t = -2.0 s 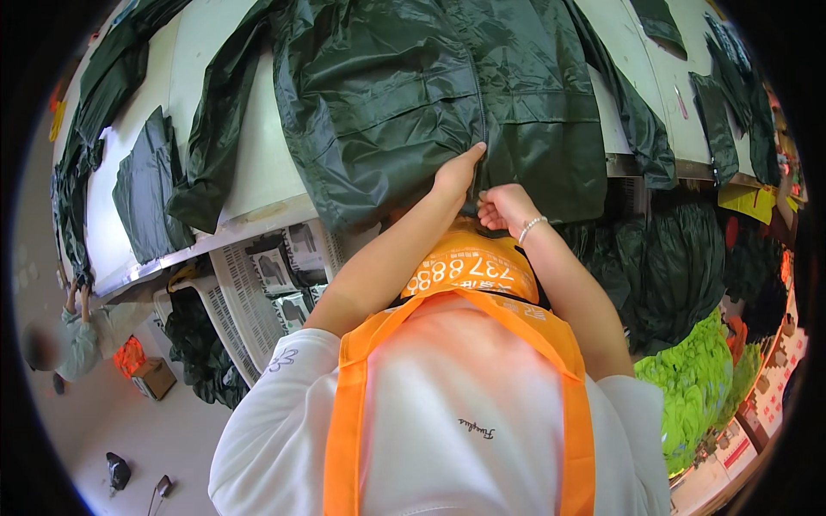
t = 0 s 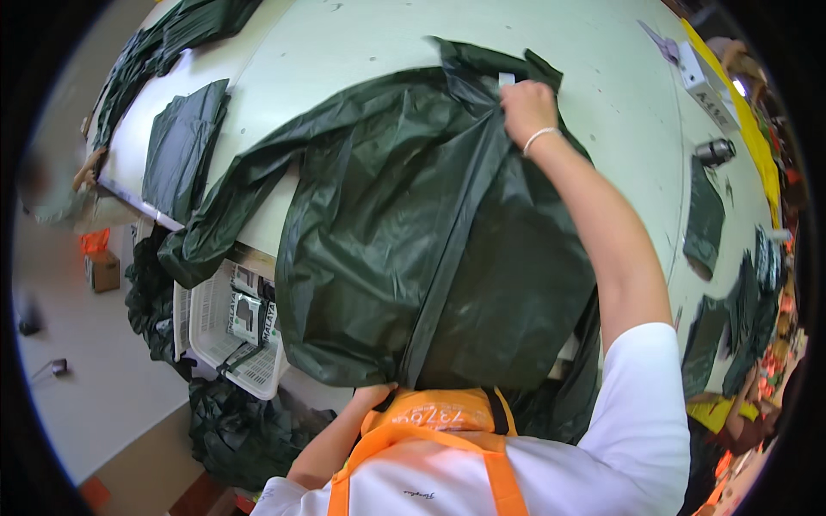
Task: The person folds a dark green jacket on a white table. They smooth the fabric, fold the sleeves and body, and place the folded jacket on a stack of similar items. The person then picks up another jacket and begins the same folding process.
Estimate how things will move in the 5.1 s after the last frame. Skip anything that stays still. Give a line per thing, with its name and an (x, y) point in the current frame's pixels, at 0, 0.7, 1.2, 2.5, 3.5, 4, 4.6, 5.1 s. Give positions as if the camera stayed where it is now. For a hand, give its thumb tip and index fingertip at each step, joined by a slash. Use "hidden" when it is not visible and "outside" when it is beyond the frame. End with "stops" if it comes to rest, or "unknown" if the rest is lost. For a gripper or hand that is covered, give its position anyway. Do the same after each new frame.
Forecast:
dark green jacket: (432, 232) (429, 198) (429, 174) (421, 194) (427, 206) (442, 199) (444, 205) (440, 216)
left hand: (403, 385)/(384, 369) (446, 125)/(427, 120) (455, 111)/(447, 118) (426, 222)/(416, 228) (329, 196)/(318, 158) (398, 139)/(384, 116) (448, 227)/(434, 242) (423, 214)/(415, 215)
right hand: (508, 109)/(506, 108) (474, 110)/(478, 106) (461, 116)/(462, 115) (423, 235)/(429, 234) (604, 235)/(620, 221) (477, 228)/(488, 237) (448, 246)/(454, 244) (451, 233)/(462, 233)

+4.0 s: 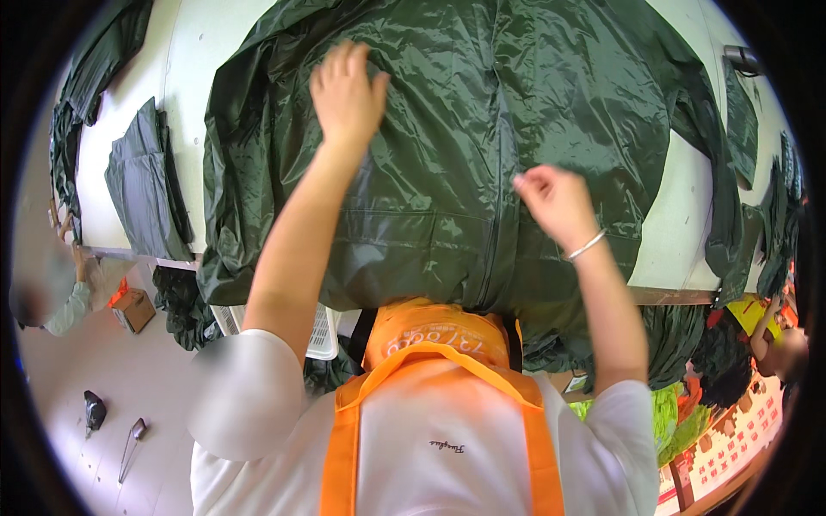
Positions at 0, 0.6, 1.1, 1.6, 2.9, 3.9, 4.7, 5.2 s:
dark green jacket: (471, 142) (473, 140) (473, 142) (460, 173) (460, 146) (371, 182) (623, 408) (589, 209)
left hand: (393, 80)/(366, 57) (487, 177)/(474, 195) (458, 173)/(446, 172) (437, 296)/(448, 292) (448, 299)/(445, 300) (554, 366)/(551, 317) (474, 506)/outside (346, 376)/(339, 339)
right hand: (523, 172)/(534, 177) (492, 197)/(497, 192) (491, 179)/(501, 174) (475, 248)/(501, 216) (539, 284)/(535, 273) (569, 178)/(554, 162) (709, 384)/(710, 370) unknown

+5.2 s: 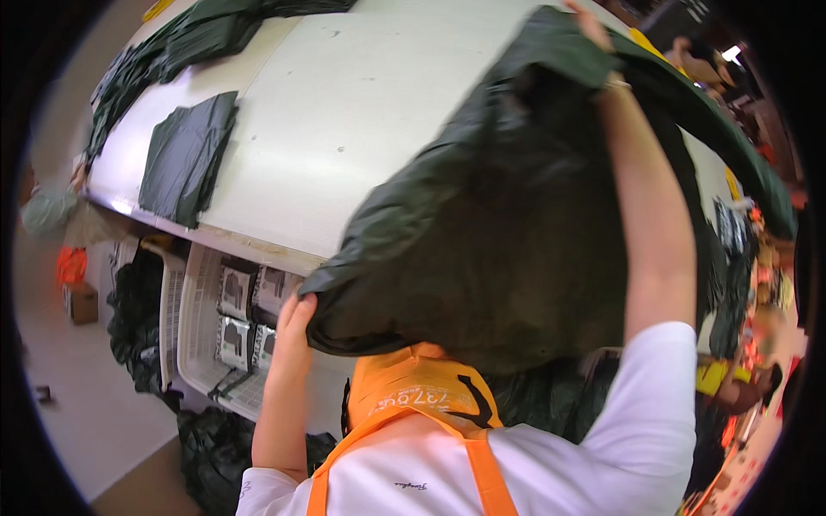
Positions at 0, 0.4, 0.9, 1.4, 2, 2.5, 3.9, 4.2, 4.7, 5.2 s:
dark green jacket: (516, 226) (426, 214) (432, 204) (443, 204) (434, 194) (427, 187) (454, 196) stops
pink thread snips: (652, 282) (652, 282) (652, 282) (652, 282) (652, 282) (652, 282) hidden (646, 287) (592, 269) (450, 231)
left hand: (312, 296)/(315, 273) (351, 220)/(314, 187) (321, 100)/(306, 95) (344, 72)/(329, 69) (344, 111)/(335, 88) (306, 165)/(292, 142) (325, 232)/(318, 207) (384, 237)/(381, 217) (418, 255)/(405, 238) (414, 243)/(411, 238)
right hand: (575, 12)/(558, 12) (506, 197)/(525, 170) (531, 168)/(544, 146) unknown

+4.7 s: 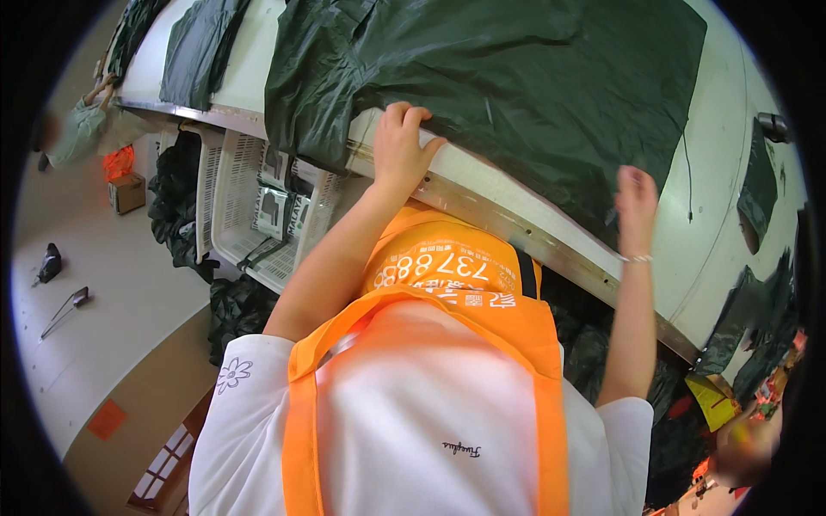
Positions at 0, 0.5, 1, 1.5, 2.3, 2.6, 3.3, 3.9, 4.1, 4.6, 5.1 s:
pink thread snips: (661, 220) (480, 114) (493, 130) (496, 134) (473, 140) (471, 142) (485, 141) (482, 141) (483, 140) (459, 134) (448, 128)
left hand: (440, 138)/(424, 116) (438, 123)/(435, 116) (449, 123)/(444, 116) (461, 145)/(459, 139) (455, 141)/(451, 135) (456, 141)/(452, 136) (429, 136)/(427, 118) (437, 123)/(434, 119) stops
right hand: (627, 173)/(624, 171) (477, 118)/(488, 121) (489, 136)/(502, 128) (489, 135)/(498, 130) (481, 154)/(491, 146) (480, 154)/(490, 149) (486, 150)/(497, 142) (483, 150)/(495, 141) (483, 148)/(494, 140) (466, 146)/(476, 134) (459, 138)/(470, 134)

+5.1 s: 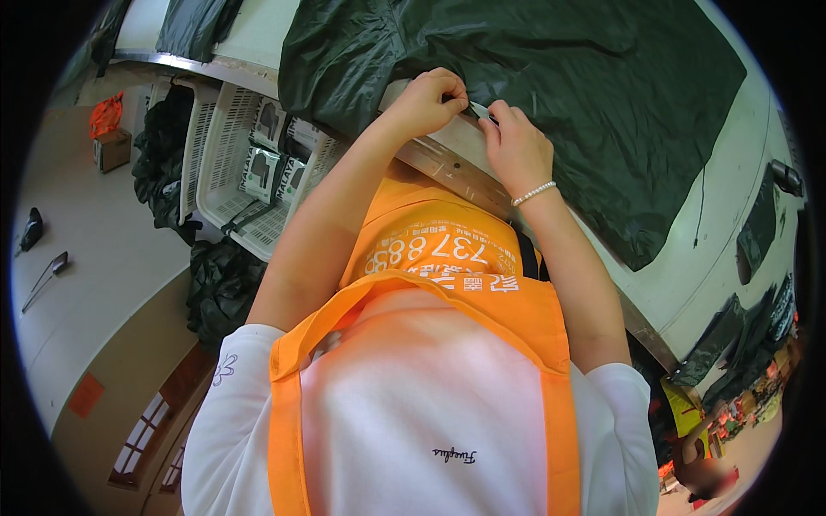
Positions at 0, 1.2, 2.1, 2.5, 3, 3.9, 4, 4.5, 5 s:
pink thread snips: (484, 112) (462, 97) (513, 120) (512, 121) (488, 123) (518, 116) (512, 110) (468, 102) (465, 102)
left hand: (462, 105)/(459, 100) (444, 82)/(444, 84) (488, 119)/(477, 133) (465, 123)/(468, 135) (470, 128)/(475, 138) (369, 169)/(359, 163) (411, 130)/(406, 123) (445, 106)/(445, 109) (456, 117)/(456, 119)
right hand: (484, 122)/(496, 119) (468, 107)/(479, 103) (502, 119)/(517, 116) (501, 125)/(513, 118) (489, 138)/(494, 122) (497, 114)/(509, 110) (490, 102)/(500, 102) (471, 112)/(479, 101) (472, 112)/(480, 105)

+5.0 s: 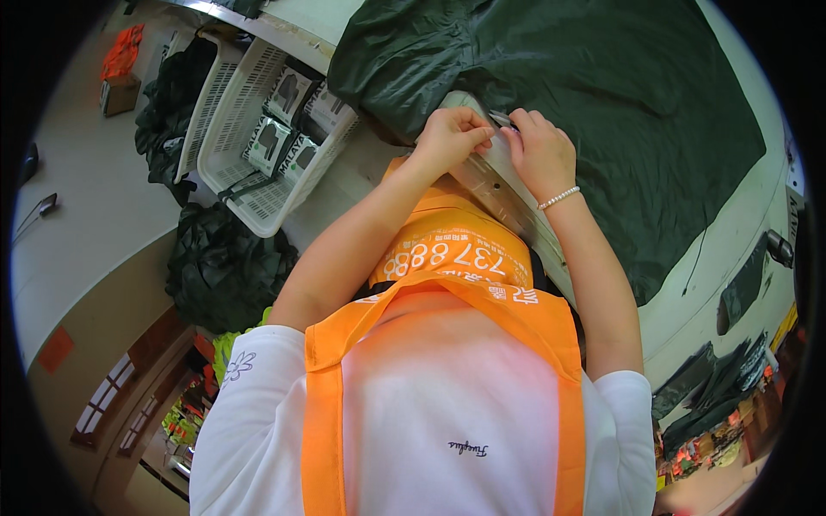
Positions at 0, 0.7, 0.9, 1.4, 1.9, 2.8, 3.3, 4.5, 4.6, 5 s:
pink thread snips: (502, 120) (527, 113) (522, 103) (506, 93) (505, 91) (496, 92) (507, 95) (478, 111) stops
left hand: (488, 132)/(487, 134) (419, 176)/(407, 171) (398, 164)/(385, 156) (490, 87)/(487, 94) (465, 99)/(460, 102) (475, 94)/(470, 101) (472, 107)/(469, 114) (472, 109)/(473, 115) (472, 110)/(472, 116) (460, 112)/(460, 120)
right hand: (506, 131)/(515, 126) (523, 122)/(533, 116) (513, 106)/(522, 96) (501, 95)/(502, 95) (503, 98)/(503, 99) (490, 99)/(498, 98) (507, 96)/(500, 106) (482, 111)/(483, 130) stops

